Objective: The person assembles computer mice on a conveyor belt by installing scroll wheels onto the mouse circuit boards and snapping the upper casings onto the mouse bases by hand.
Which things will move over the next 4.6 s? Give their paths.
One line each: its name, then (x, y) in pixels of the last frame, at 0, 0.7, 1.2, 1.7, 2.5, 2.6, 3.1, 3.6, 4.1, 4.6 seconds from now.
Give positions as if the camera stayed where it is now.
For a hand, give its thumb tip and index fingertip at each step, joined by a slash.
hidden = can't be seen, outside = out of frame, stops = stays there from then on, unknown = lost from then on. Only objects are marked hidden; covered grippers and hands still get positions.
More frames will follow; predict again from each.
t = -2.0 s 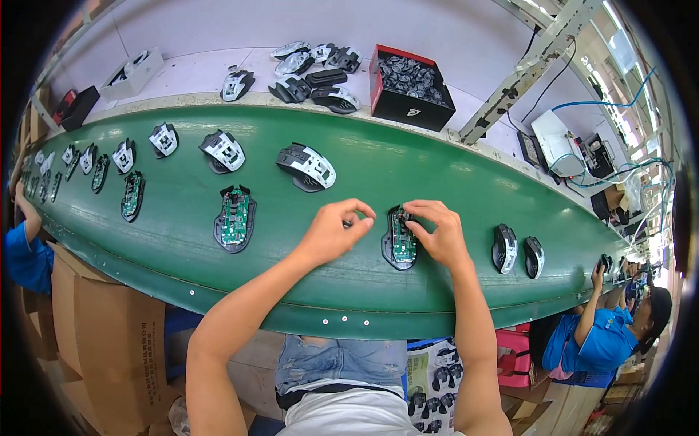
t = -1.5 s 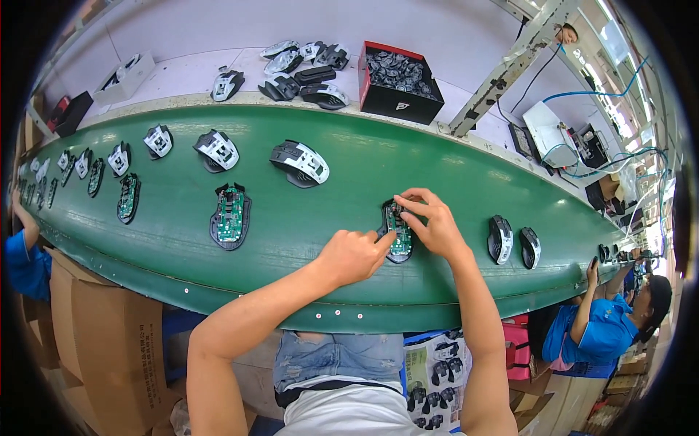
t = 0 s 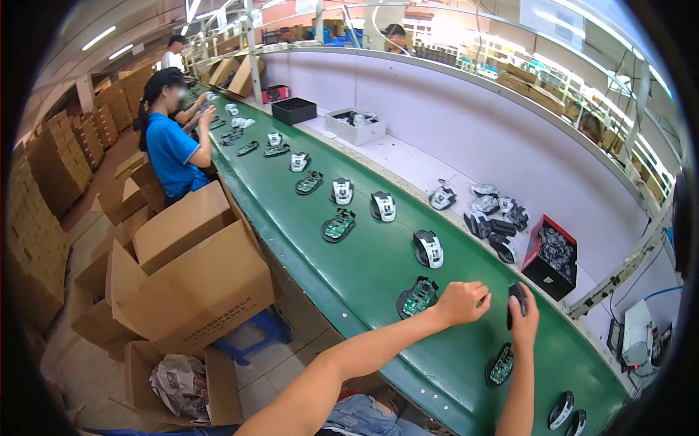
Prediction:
black and silver mouse top casing: (517, 302) (536, 372) (528, 364) (515, 360) (515, 365) (517, 364) (519, 362) (520, 365) (540, 384) (540, 384)
left hand: (488, 297)/(479, 299) (472, 399)/(474, 387) (481, 357)/(479, 353) (479, 366)/(476, 361) (481, 363)/(476, 360) (482, 363)/(477, 359) (477, 362)/(474, 358) (478, 360)/(475, 358) (489, 338)/(493, 347) (489, 317)/(491, 338)
right hand: (513, 299)/(519, 285) (534, 375)/(542, 361) (521, 369)/(538, 353) (508, 359)/(534, 349) (526, 361)/(530, 350) (524, 362)/(532, 349) (513, 363)/(531, 349) (515, 368)/(533, 352) (524, 371)/(538, 354) (473, 348)/(482, 337)

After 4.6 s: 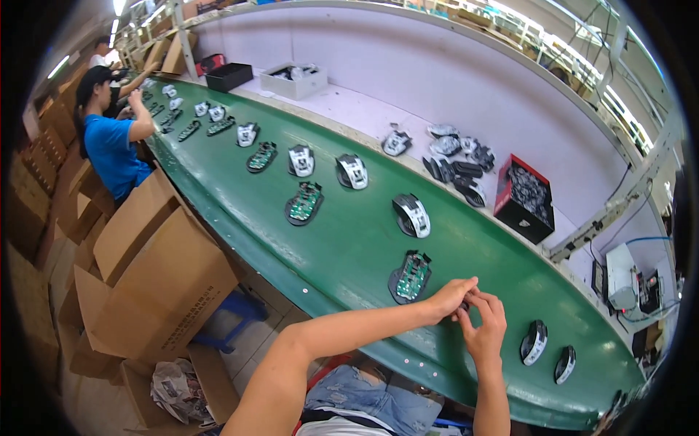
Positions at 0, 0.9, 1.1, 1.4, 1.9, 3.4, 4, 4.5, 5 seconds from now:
black and silver mouse top casing: (412, 216) (412, 216) (412, 216) (412, 216) (412, 216) (412, 216) (421, 217) (439, 272) (430, 274)
small scroll wheel: (464, 306) (438, 268) (437, 268) (433, 261) (431, 261) (433, 266) (430, 273) hidden hidden
left hand: (473, 275)/(477, 296) (466, 346)/(471, 342) (469, 345)/(474, 341) (468, 343)/(470, 340) (468, 345)/(472, 341) (467, 348)/(467, 343) (456, 351)/(455, 346) (450, 372)/(455, 370) (457, 371)/(464, 366)
right hand: (462, 311)/(470, 299) (437, 276)/(439, 258) (433, 275)/(435, 255) (432, 265)/(434, 252) (431, 266)/(431, 250) (434, 273)/(435, 259) (417, 228)/(424, 201) (435, 288)/(450, 256) (415, 291)/(437, 252)

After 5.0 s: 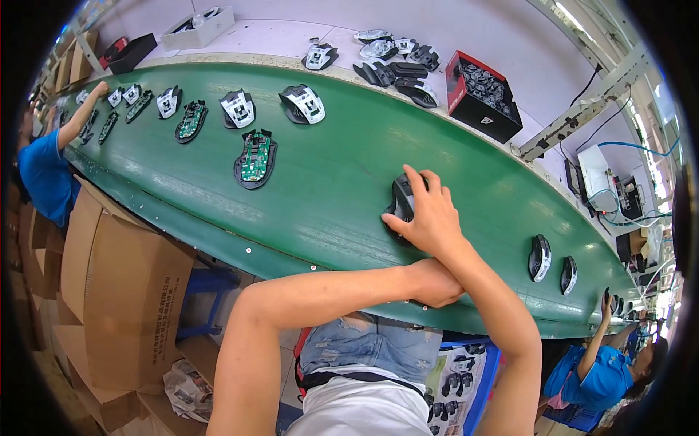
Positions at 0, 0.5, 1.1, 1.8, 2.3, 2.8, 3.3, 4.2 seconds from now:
black and silver mouse top casing: (407, 196) (444, 197) (443, 203) (442, 202) (457, 207) (469, 212) (483, 213) (497, 237)
mouse base with green circuit board: (399, 216) (426, 213) (435, 215) (438, 212) hidden hidden hidden hidden
left hand: (460, 292)/(465, 285) (452, 296)/(449, 290) (451, 295)/(446, 290) (450, 293)/(446, 286) (476, 282)/(471, 276) (471, 280)/(466, 273) (480, 289)/(475, 281) (474, 273)/(468, 267)
right hand: (393, 216)/(407, 168) (434, 210)/(446, 169) (442, 214)/(449, 176) (440, 207)/(455, 182) (468, 197)/(469, 181) (463, 215)/(462, 204) (477, 213)/(478, 195) (494, 238)/(494, 221)

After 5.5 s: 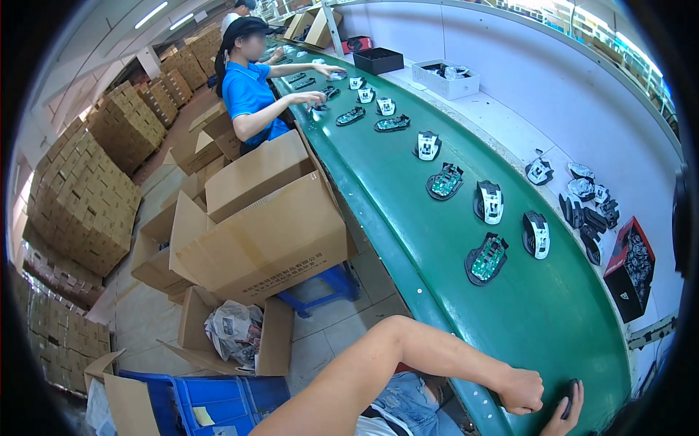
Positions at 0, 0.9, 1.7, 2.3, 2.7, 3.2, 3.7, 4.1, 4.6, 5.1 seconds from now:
black and silver mouse top casing: (569, 399) (572, 412) (578, 426) stops
mouse base with green circuit board: (486, 258) (486, 258) (519, 268) (550, 333) (553, 339) (555, 339) (552, 354) (550, 353) (550, 354) (547, 357)
small scroll wheel: hidden hidden (558, 361) (555, 357) (554, 355) (554, 354) (562, 352) (563, 341) (559, 341) (557, 345)
left hand: (522, 412)/(523, 404) (532, 410)/(530, 406) (531, 281)/(537, 256) (545, 318)/(547, 285) (542, 325)/(553, 298) (537, 335)/(554, 305) (531, 358)/(553, 320) (527, 364)/(554, 323) (529, 368)/(554, 327) (527, 371)/(551, 333)
right hand: (568, 396)/(578, 382) (571, 413)/(587, 401) (563, 357)/(560, 349) (537, 359)/(558, 337) (550, 357)/(557, 348) (542, 360)/(553, 348) (551, 357)/(563, 342) (554, 350)/(568, 340) (555, 349)/(563, 339) (549, 358)/(558, 348)

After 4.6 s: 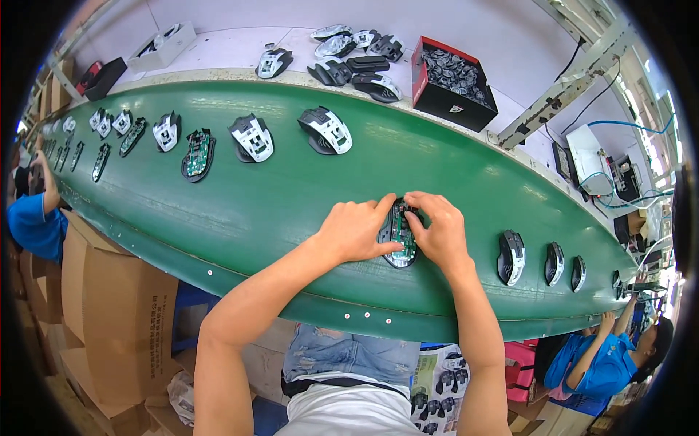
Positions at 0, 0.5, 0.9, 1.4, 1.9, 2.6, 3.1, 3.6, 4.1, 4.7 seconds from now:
black and silver mouse top casing: (325, 130) (325, 130) (325, 130) (325, 130) (325, 130) (395, 145) (414, 215) (415, 214) (428, 231) (432, 230)
left hand: (398, 248)/(392, 195) (399, 252)/(393, 201) (398, 252)/(394, 200) (395, 248)/(391, 195) (397, 236)/(377, 189) (338, 173)/(331, 170) (360, 193)/(355, 188) (372, 191)/(365, 184) (374, 197)/(366, 193) (379, 199)/(370, 194)
right hand: (411, 213)/(411, 199) (411, 225)/(412, 211) (413, 223)/(412, 209) (412, 210)/(410, 185) (413, 170)/(412, 155) (384, 146)/(380, 122) (402, 221)/(408, 194) (416, 198)/(419, 178) (448, 183)/(453, 163) (445, 192)/(433, 180)

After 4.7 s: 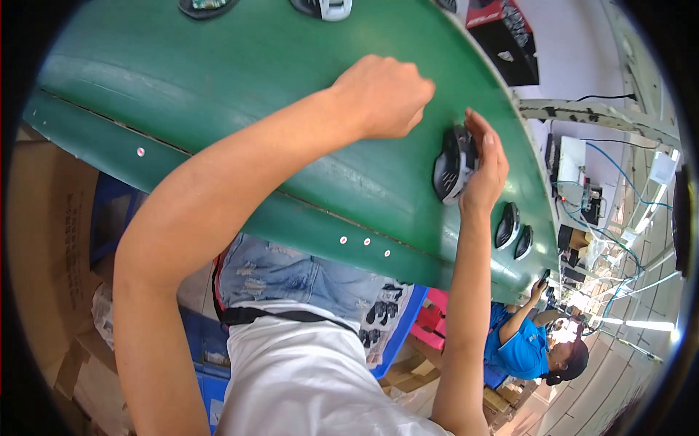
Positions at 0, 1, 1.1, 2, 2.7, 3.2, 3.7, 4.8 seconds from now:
black and silver mouse top casing: (457, 163) (472, 181) (476, 190) (501, 224) stops
mouse base with green circuit board: (208, 4) (208, 4) (208, 4) (208, 4) (286, 87) (452, 154) (457, 152) (463, 156)
small scroll wheel: hidden hidden hidden (437, 129) (414, 115) (469, 123) (456, 128) (455, 129)
left hand: (416, 104)/(405, 94) (409, 106)/(397, 99) (412, 108)/(402, 100) (437, 117)/(432, 96) (296, 113)/(297, 60) (427, 152)/(450, 116) (410, 160)/(438, 105) (412, 162)/(438, 115)
right hand: (487, 132)/(473, 113) (463, 179)/(473, 161) (469, 186)/(479, 170) (426, 125)/(432, 113) (407, 122)/(416, 108) (468, 122)/(469, 110) (452, 132)/(458, 120) (452, 138)/(466, 124)

